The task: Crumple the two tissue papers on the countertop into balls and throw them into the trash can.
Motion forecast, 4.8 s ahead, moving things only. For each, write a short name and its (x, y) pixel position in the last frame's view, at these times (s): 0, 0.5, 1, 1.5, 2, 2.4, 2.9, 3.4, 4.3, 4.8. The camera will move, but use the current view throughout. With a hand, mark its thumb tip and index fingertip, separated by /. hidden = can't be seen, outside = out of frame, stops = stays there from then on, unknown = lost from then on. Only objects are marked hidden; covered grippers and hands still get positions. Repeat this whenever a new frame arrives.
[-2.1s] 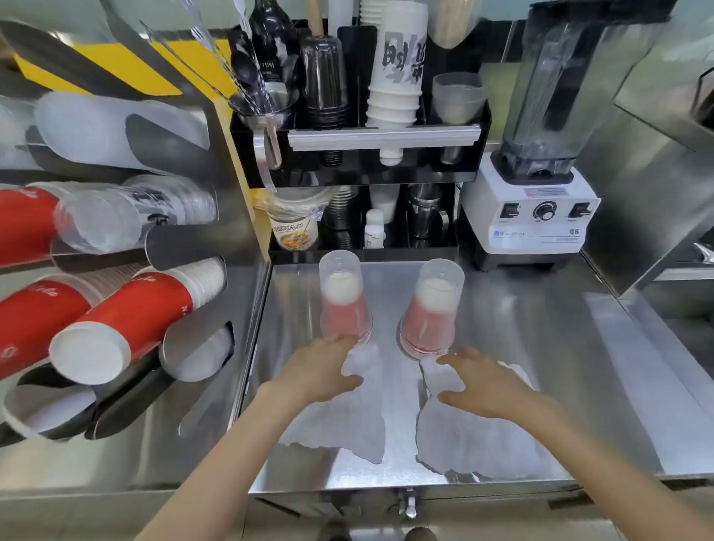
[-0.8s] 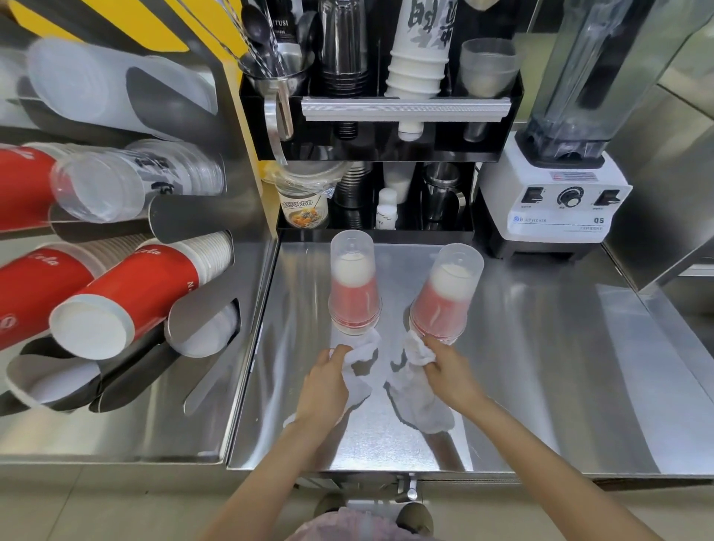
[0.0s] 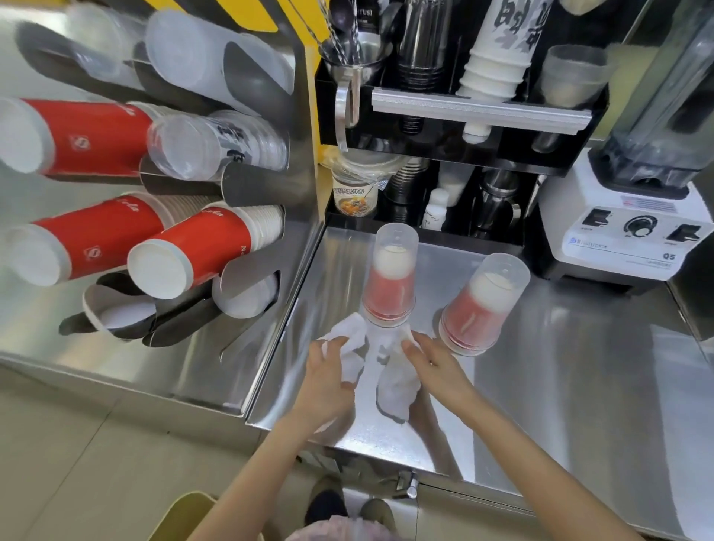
white tissue paper: (347, 351) (353, 374) (297, 419) outside outside outside outside outside outside outside
white tissue paper: (398, 374) (407, 374) (338, 398) outside outside outside outside outside outside outside
left hand: (341, 380)/(346, 335) (348, 376)/(339, 344) (279, 429)/(257, 418) outside outside outside outside outside outside outside
right hand: (402, 342)/(394, 348) (410, 372)/(407, 342) (342, 391)/(332, 378) (180, 528)/outside outside outside outside outside outside/(218, 540) outside

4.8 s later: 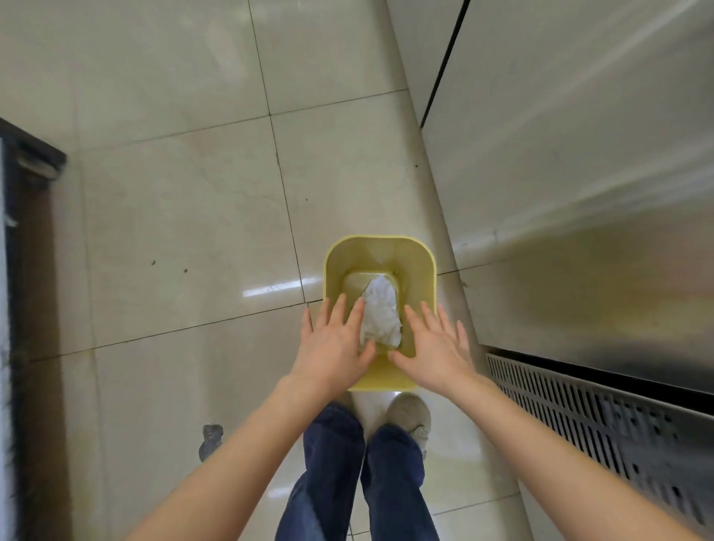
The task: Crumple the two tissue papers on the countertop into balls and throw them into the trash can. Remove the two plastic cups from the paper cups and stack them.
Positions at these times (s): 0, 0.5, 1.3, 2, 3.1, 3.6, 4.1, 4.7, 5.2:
left hand: (374, 333)/(359, 287) (502, 358)/(415, 151) unknown
right hand: (389, 345)/(409, 295) (522, 403)/(603, 233) unknown

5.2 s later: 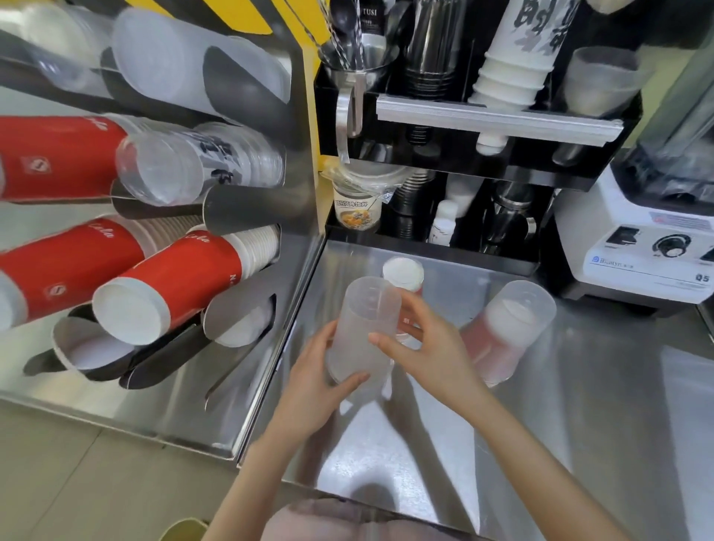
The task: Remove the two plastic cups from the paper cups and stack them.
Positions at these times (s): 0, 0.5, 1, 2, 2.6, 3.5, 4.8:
tall frosted plastic cup: (364, 332) (362, 362) (355, 364) stops
tall frosted plastic cup: (504, 330) (504, 330) (504, 330) (510, 326) (518, 285) (365, 287) (356, 345)
left hand: (367, 375)/(347, 323) (364, 381)/(347, 338) (400, 330)/(386, 275) (533, 318)/(523, 273) (536, 277)/(528, 229) (368, 278)/(345, 227) (370, 295)/(348, 247)
right hand: (365, 342)/(373, 296) (359, 375)/(365, 326) (444, 329)/(453, 281) (529, 317)/(553, 276) (543, 305)/(560, 269) (379, 334)/(386, 280) (402, 316)/(402, 287)

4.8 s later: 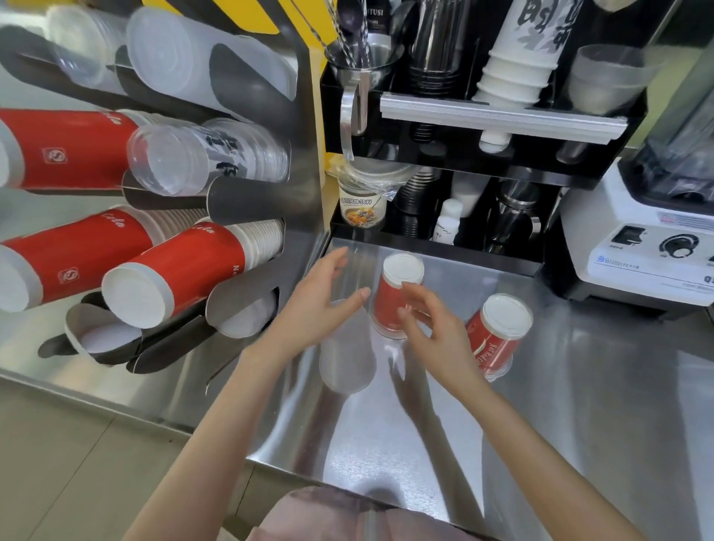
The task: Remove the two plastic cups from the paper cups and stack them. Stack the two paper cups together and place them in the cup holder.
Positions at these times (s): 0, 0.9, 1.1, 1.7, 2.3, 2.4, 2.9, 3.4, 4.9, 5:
clear plastic cup: (397, 293) (402, 285) (402, 279) (406, 249) (446, 307) (444, 325) (439, 381) (443, 394) (436, 393) (436, 393)
left hand: (370, 286)/(350, 240) (412, 273)/(405, 234) (410, 269)/(405, 228) (425, 237)/(414, 190) (472, 309)/(463, 246) (469, 332)/(462, 270) (459, 387)/(450, 334) (466, 404)/(458, 348) (473, 357)/(473, 316) (474, 355)/(474, 312)
right hand: (401, 308)/(402, 279) (415, 289)/(420, 255) (415, 283)/(422, 252) (425, 271)/(428, 244) (460, 344)/(476, 304) (456, 364)/(472, 323) (445, 409)/(461, 372) (452, 418)/(465, 382) (498, 327)/(501, 283) (501, 326)/(505, 283)

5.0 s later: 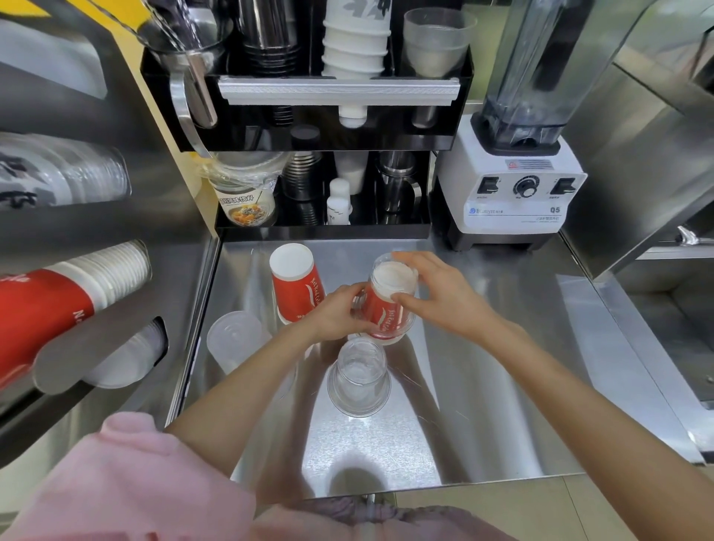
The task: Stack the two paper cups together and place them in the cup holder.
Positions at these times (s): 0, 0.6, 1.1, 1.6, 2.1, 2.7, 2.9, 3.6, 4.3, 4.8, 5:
clear plastic cup: (393, 297) (380, 285) (354, 355) (353, 364) stops
red paper cup: (389, 303) (389, 303) (389, 303) (389, 303) (389, 303) (388, 294) (381, 260) (291, 256) (293, 280) stops
left hand: (381, 329)/(375, 287) (369, 339)/(355, 275) (354, 392)/(340, 339) (350, 399)/(341, 351) (366, 308)/(343, 262) (398, 285)/(395, 252) (396, 247)/(390, 203) (294, 248)/(283, 208) (298, 268)/(282, 227) (288, 318)/(286, 279) (292, 313)/(293, 288)
right hand: (394, 297)/(390, 254) (392, 290)/(390, 226) (355, 363)/(352, 308) (357, 371)/(359, 321) (420, 305)/(423, 276) (392, 311)/(402, 276) (386, 279)/(395, 241) (300, 276)/(300, 234) (300, 293)/(307, 242) (295, 298)/(297, 249) (294, 297)/(300, 253)

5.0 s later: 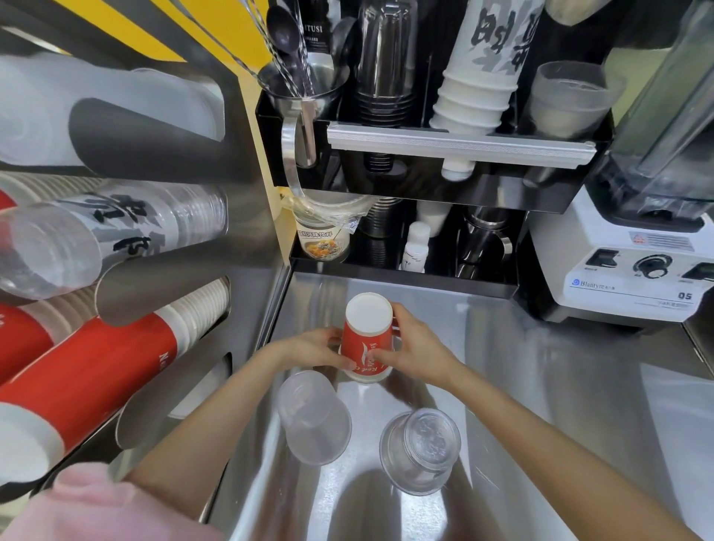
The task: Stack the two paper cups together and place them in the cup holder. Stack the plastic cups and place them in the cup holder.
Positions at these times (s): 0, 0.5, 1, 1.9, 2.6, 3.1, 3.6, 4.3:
red paper cup: (367, 352) (381, 319) (357, 340) outside outside (31, 397) (74, 389) (74, 389)
red paper cup: (368, 336) (383, 296) (354, 288) outside outside (41, 405) (53, 407) (53, 407)
left hand: (360, 369)/(360, 336) (372, 332)/(360, 289) (349, 338)/(306, 262) outside (34, 453)/outside (30, 478)/(1, 382) (9, 503)/outside (369, 486)/(375, 384)
right hand: (364, 352)/(375, 303) (377, 319)/(395, 260) (346, 345)/(357, 228) outside outside (96, 427)/(54, 342) (160, 449)/(166, 359) (406, 446)/(434, 371)

